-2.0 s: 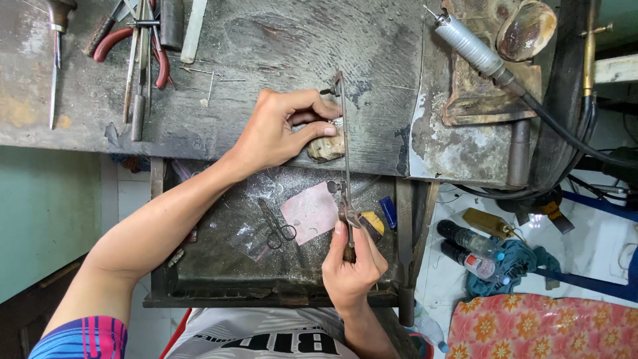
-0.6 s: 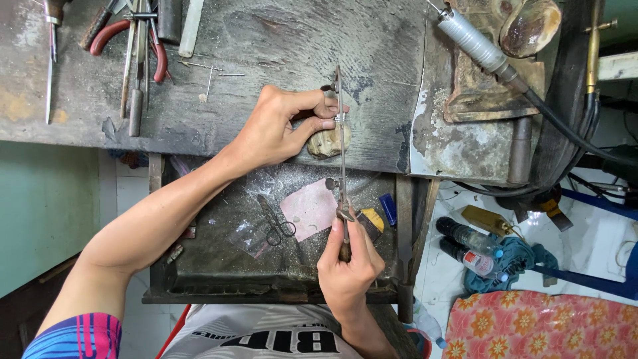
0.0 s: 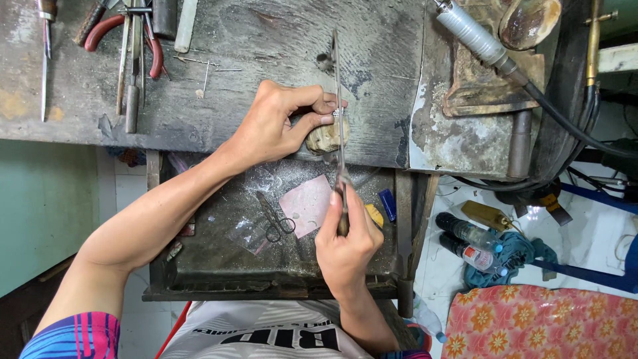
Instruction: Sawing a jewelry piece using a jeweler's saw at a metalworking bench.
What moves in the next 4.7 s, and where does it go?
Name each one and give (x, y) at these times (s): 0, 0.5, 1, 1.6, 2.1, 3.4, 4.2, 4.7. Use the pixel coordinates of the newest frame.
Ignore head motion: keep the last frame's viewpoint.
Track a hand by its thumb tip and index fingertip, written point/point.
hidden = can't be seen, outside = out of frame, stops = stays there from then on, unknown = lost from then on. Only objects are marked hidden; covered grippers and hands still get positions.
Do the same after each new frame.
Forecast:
jeweler's saw: (341, 130) (348, 131) (349, 146) (369, 152) (400, 153) (348, 146) stops
right hand: (340, 195)/(342, 181) (337, 201)/(343, 184) (338, 217)/(344, 197) (347, 231)/(354, 213) (362, 223)/(372, 208) (340, 215)/(346, 207) stops

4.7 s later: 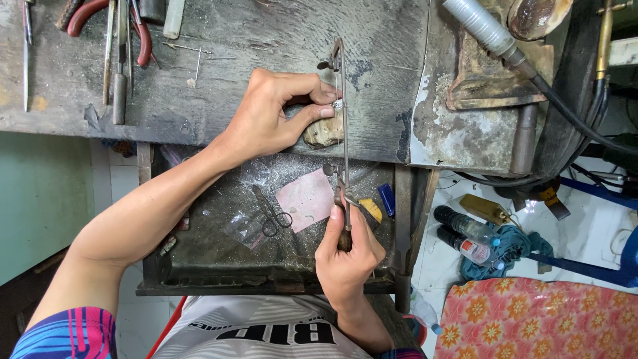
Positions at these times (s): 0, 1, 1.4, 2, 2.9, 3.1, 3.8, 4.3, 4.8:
jeweler's saw: (346, 140) (350, 141) (349, 121) (353, 140) (370, 139) (369, 139) (347, 139) stops
right hand: (338, 211)/(342, 200) (341, 214)/(348, 196) (341, 199)/(349, 178) (340, 214)/(349, 193) (349, 217)/(358, 197) (350, 216)/(359, 198) (348, 214)/(356, 201) (354, 213)/(357, 205) (354, 210)/(359, 203)

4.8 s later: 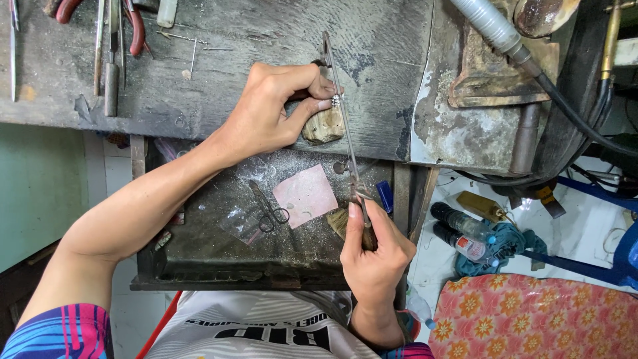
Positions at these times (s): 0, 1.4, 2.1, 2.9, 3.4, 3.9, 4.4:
jeweler's saw: (348, 135) (346, 117) (349, 125) (452, 123) (428, 133) (347, 145) (345, 144)
left hand: (328, 101)/(318, 103) (327, 100)/(318, 105) (323, 96)/(313, 102) (334, 104)/(333, 96) (334, 104)/(332, 101) (329, 103)/(324, 101) (328, 104)/(321, 102)
right hand: (356, 208)/(361, 201) (356, 193)/(361, 175) (363, 204)/(366, 186) (389, 213)/(405, 193) (355, 228)/(393, 195) (340, 219)/(348, 203) (337, 222)/(347, 204)

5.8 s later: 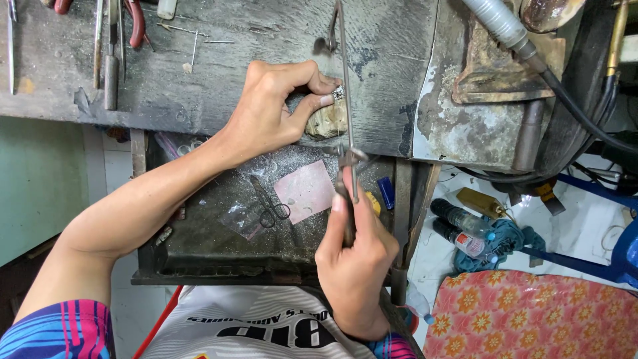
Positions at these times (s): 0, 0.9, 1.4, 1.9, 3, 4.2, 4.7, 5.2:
jeweler's saw: (349, 112) (345, 123) (446, 134) (460, 141) (358, 144) (352, 139) stops
left hand: (328, 98)/(319, 98) (329, 97)/(319, 99) (330, 92)/(328, 89) (337, 98)/(336, 94) (329, 96)/(324, 96) stops
right hand: (340, 201)/(348, 173) (341, 213)/(350, 186) (375, 230)/(389, 207) (372, 231)/(411, 204) (349, 220)/(359, 203) (348, 217)/(355, 204) (350, 216)/(354, 200) (348, 216)/(356, 198)

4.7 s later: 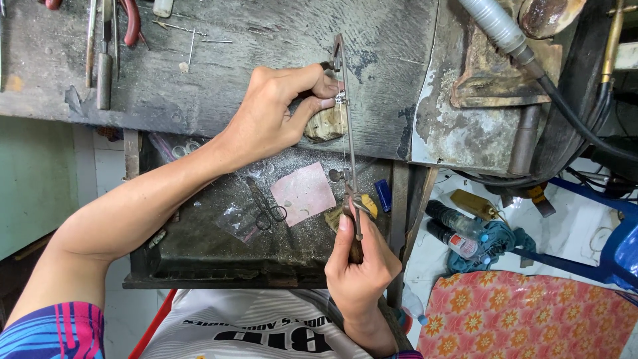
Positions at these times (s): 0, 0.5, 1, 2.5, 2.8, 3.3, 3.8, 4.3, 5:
jeweler's saw: (351, 142) (351, 141) (347, 135) (351, 129) (351, 129) (352, 132) (362, 132) (348, 139) (350, 138)
right hand: (349, 220)/(353, 204) (347, 219)/(355, 202) (346, 214)/(358, 199) (351, 214)/(357, 192) (352, 214)/(356, 192) (353, 218)/(358, 196) (355, 225)/(369, 204) (349, 223)/(361, 208) (347, 219)/(361, 203)

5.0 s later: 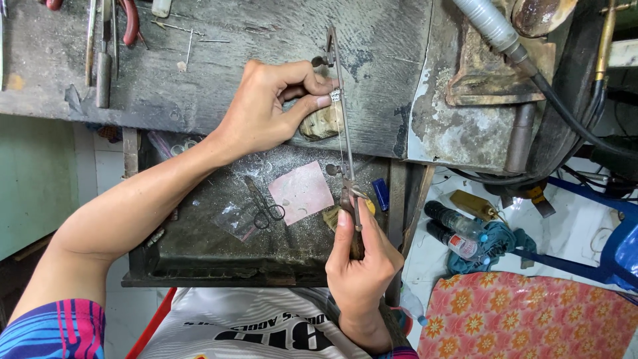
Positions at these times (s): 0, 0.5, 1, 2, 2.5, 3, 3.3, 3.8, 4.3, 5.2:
jeweler's saw: (348, 136) (340, 131) (346, 128) (344, 113) (350, 133) (343, 134) (344, 134) (345, 134) (340, 125) (344, 127)
right hand: (345, 216)/(359, 200) (343, 210)/(354, 196) (345, 209)/(356, 190) (343, 199)/(353, 177) (347, 220)/(360, 203) (345, 216)/(357, 201) (345, 215)/(356, 200) (343, 212)/(352, 196) (341, 203)/(352, 190) (334, 204)/(344, 186)

